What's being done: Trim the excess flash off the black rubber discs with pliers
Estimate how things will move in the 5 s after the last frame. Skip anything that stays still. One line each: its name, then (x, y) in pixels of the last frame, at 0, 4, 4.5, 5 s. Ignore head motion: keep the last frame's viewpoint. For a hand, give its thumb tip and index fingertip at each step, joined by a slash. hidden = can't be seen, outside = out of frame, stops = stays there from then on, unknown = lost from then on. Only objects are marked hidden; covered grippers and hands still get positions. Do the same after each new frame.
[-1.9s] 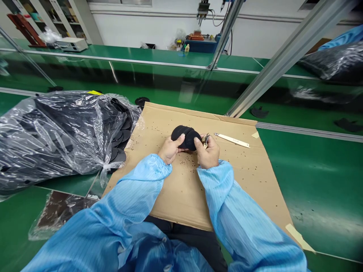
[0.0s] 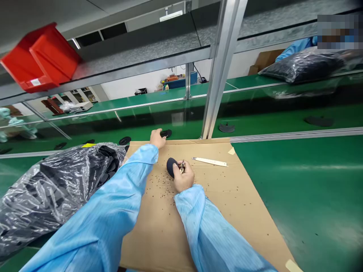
stack of black rubber discs: (166, 134) hidden hidden (146, 137)
round black rubber disc: (172, 167) hidden hidden (220, 197)
small metal pliers: (182, 166) hidden hidden (228, 201)

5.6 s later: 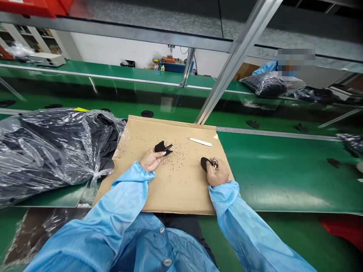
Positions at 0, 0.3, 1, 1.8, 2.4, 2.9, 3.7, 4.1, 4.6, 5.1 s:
round black rubber disc: (205, 164) (205, 164) (173, 146) (177, 145) stops
small metal pliers: (214, 163) (215, 164) (175, 147) (172, 150) (173, 150) (174, 150) (168, 150) (163, 154) stops
notched black rubber piece: (163, 148) (164, 150) (157, 146) (159, 148) (159, 147) (159, 147) (158, 147) (155, 149) (156, 151) (157, 153)
left hand: (165, 153)/(164, 146) (166, 152)/(164, 148) (160, 144)/(158, 140) (162, 146)/(160, 142) (162, 144)/(159, 140) (159, 142)/(158, 139) (156, 141)/(157, 139) (157, 142)/(159, 140) (159, 142)/(160, 141) (161, 143)/(161, 143)
right hand: (209, 162)/(210, 160) (209, 162)/(211, 160) (170, 151)/(172, 140) (172, 151)/(169, 146) (172, 150)/(168, 147) (172, 151)/(169, 146) (168, 154)/(167, 142) (164, 158)/(162, 150) (164, 159)/(162, 151) (169, 158)/(163, 154)

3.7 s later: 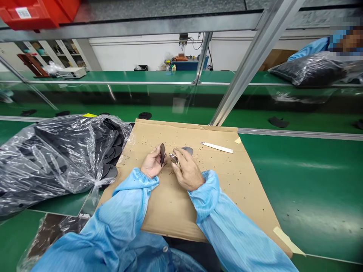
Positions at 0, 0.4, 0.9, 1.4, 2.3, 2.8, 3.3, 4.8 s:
round black rubber disc: (187, 152) (187, 152) (187, 152) (187, 152) (181, 157) (186, 158) (179, 158) (172, 158)
small metal pliers: (174, 159) (169, 162) (168, 163) (168, 164) (186, 151) (197, 151) (190, 158) (183, 162)
notched black rubber piece: (163, 154) (160, 157) (161, 158) (162, 160) (159, 148) (165, 151) (168, 156) (171, 155)
left hand: (161, 147)/(162, 144) (162, 148)/(164, 146) (163, 149)/(165, 147) (166, 150)/(166, 149) (164, 150)/(162, 149) (170, 152)/(170, 148) (177, 159)/(178, 153) (173, 155)/(174, 154)
right hand: (173, 163)/(172, 149) (170, 167)/(168, 157) (170, 168)/(168, 158) (176, 167)/(170, 162) (185, 156)/(182, 147) (187, 153)/(190, 148) (180, 157)/(183, 152) (177, 160)/(175, 160)

